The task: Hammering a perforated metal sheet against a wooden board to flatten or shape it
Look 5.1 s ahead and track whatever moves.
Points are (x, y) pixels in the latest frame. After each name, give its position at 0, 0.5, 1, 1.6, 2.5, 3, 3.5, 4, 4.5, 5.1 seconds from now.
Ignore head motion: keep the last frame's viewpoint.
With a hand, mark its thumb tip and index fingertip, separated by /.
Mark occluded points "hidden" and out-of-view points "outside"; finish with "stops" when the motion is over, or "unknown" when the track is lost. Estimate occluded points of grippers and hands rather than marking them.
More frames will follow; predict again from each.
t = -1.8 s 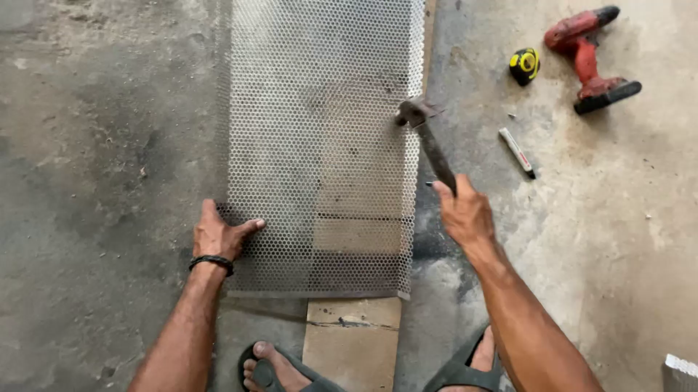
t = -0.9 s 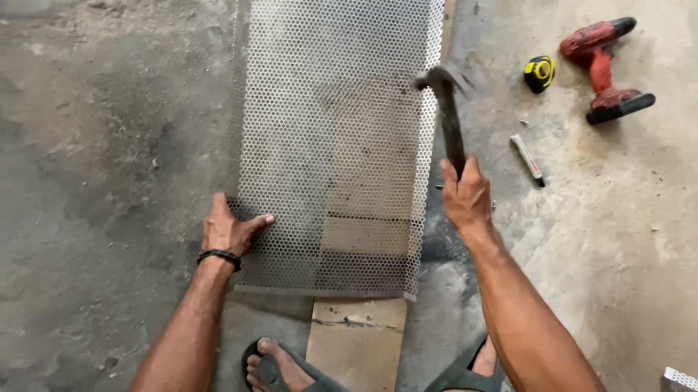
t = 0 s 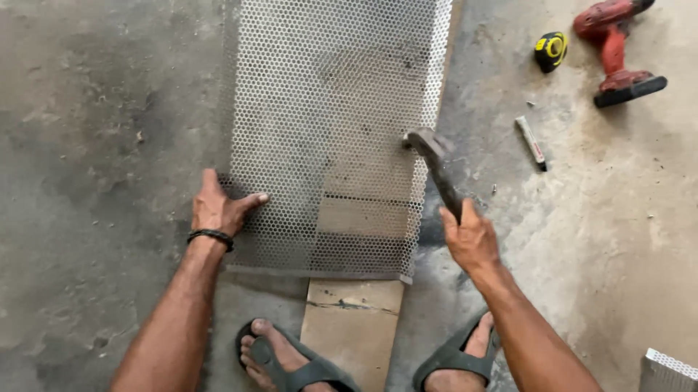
claw hammer: (440, 174) (437, 218) (440, 259) (431, 296) (423, 304) (394, 305) (397, 295) (400, 258) (403, 240) (412, 190)
perforated metal sheet: (332, 109) (332, 122) (326, 146) (328, 151) (329, 153) (332, 156) (329, 152) (328, 149) (326, 147) (329, 138)
right hand: (443, 211)/(458, 217) (443, 250)/(457, 256) (451, 287)/(463, 287) (460, 316)/(463, 307) (446, 316)/(451, 306) (422, 323)/(426, 312) (423, 316)/(429, 305) (422, 278)/(436, 276) (425, 261)/(441, 262) (429, 219)/(446, 218)

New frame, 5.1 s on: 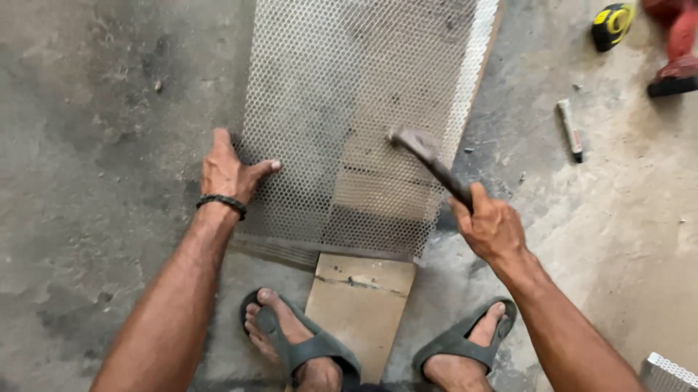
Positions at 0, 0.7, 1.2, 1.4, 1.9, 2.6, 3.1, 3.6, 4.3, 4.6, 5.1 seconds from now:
claw hammer: (438, 169) (450, 109) (455, 68) (453, 65) (470, 13) (458, 66) (441, 138) (429, 223) (454, 170) (457, 112) (462, 42)
perforated metal sheet: (356, 103) (356, 85) (359, 74) (358, 75) (356, 71) (355, 80) (353, 88) (352, 94) (354, 90) (351, 83) (350, 84)
right hand: (454, 202)/(472, 203) (459, 148)/(478, 154) (464, 106)/(486, 118) (459, 100)/(483, 112) (469, 61)/(484, 74) (461, 105)/(486, 116) (454, 169)/(475, 172) (454, 243)/(469, 243) (463, 198)/(484, 204) (459, 149)/(481, 160) (466, 80)/(488, 92)

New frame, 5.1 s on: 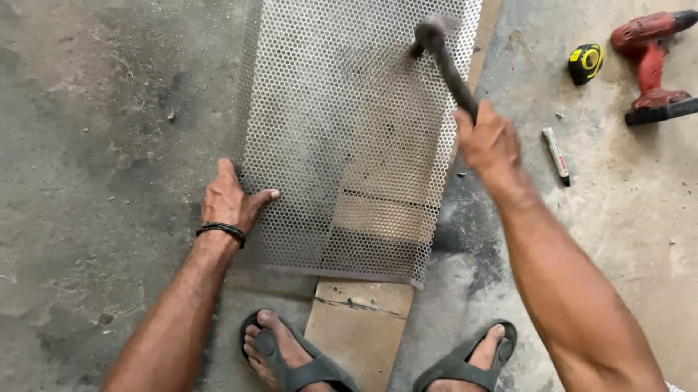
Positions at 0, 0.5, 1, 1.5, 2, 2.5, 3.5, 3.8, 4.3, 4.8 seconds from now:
claw hammer: (452, 76) (460, 98) (455, 162) (452, 245) (443, 288) (444, 212) (441, 146) (428, 215) (413, 292) (408, 302)
perforated metal sheet: (350, 113) (350, 120) (352, 121) (349, 130) (352, 124) (353, 112) (355, 113) (352, 127) (349, 137) (352, 137)
right hand: (457, 109)/(478, 120) (462, 137)/(477, 148) (459, 190)/(479, 200) (469, 267)/(485, 271) (468, 305)/(483, 302) (457, 237)/(475, 239) (451, 178)/(467, 183) (445, 243)/(464, 241) (434, 307)/(452, 300) (433, 313)/(447, 305)

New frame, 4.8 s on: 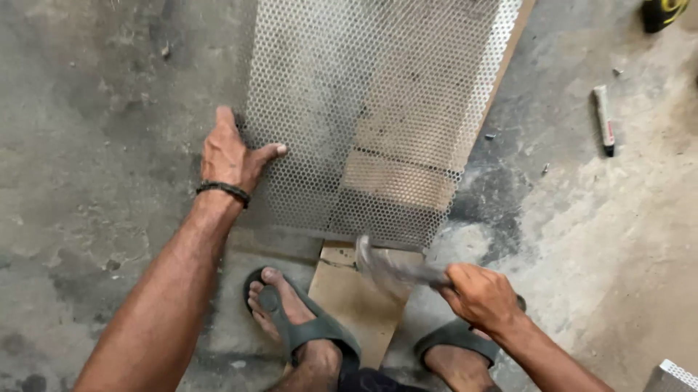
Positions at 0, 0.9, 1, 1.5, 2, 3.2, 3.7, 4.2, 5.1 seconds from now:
claw hammer: (414, 273) (469, 160) (503, 144) outside outside outside outside outside (440, 230)
perforated metal sheet: (366, 93) (389, 25) (406, 21) (448, 9) (413, 1) outside outside (430, 104) (461, 161)
left hand: (277, 152)/(234, 133) (290, 154)/(252, 133) (305, 152)/(283, 141) (290, 64)/(288, 58) (299, 131)/(277, 122) (259, 158)/(231, 124) (487, 145)/(468, 95) (494, 213)/(489, 203) (468, 258)/(476, 247)
right hand: (440, 286)/(455, 279) (479, 195)/(490, 206) (504, 185)/(503, 198) outside outside/(687, 208) outside outside outside (490, 219)/(494, 204)

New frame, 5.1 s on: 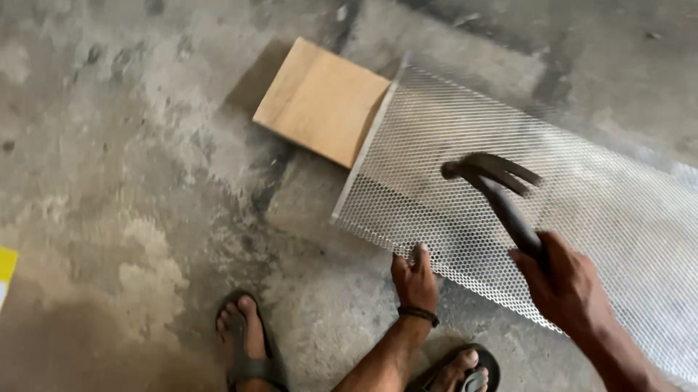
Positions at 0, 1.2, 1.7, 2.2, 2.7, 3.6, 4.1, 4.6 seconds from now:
claw hammer: (504, 207) (388, 144) (397, 147) (392, 140) (394, 146) (414, 161) (458, 169) (468, 169)
perforated metal sheet: (567, 234) (542, 200) (556, 202) (550, 205) (553, 205) (559, 211) (562, 207) (571, 217)
left hand: (421, 248)/(420, 261) (407, 237)/(408, 237) (406, 243)/(407, 246) (410, 242)/(409, 246) (410, 240)/(413, 245) (410, 237)/(412, 239) (406, 242)/(403, 241) (402, 244)/(400, 244)
right hand: (517, 254)/(533, 258) (409, 175)/(427, 174) (416, 176)/(434, 179) (406, 171)/(427, 173) (405, 178)/(427, 176) (430, 194)/(452, 188) (466, 204)/(484, 208) (478, 204)/(500, 208)

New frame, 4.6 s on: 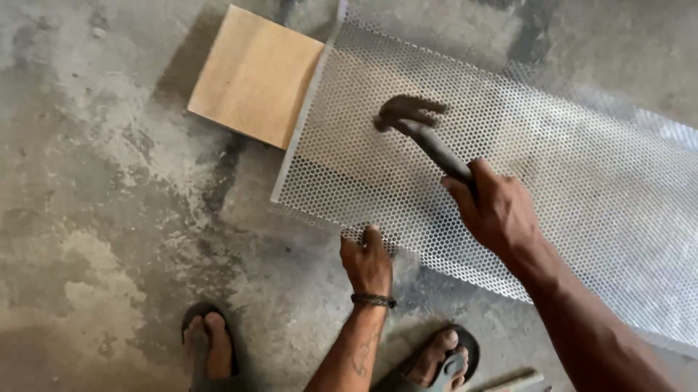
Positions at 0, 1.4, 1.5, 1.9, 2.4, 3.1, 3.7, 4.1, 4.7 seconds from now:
claw hammer: (434, 147) (590, 254) (526, 286) (486, 215) (472, 231) (529, 357) (530, 228) (568, 227) (634, 237)
perforated metal sheet: (545, 191) (552, 140) (553, 125) (577, 125) (602, 135) (631, 189) (648, 204) (647, 204) (631, 209)
left hand: (372, 233)/(370, 233) (388, 152)/(353, 154) (400, 113)/(386, 139) (408, 71)/(398, 93) (467, 124)/(443, 133) (500, 225)/(491, 238) (457, 240)/(448, 252) (448, 236)/(437, 235) (442, 239)/(446, 248)
right hand: (447, 185)/(471, 187) (598, 293)/(572, 272) (550, 315)/(541, 296) (512, 272)/(516, 232) (481, 313)/(493, 259) outside/(519, 390) (516, 280)/(532, 284) (555, 276)/(569, 289) (621, 288)/(628, 307)

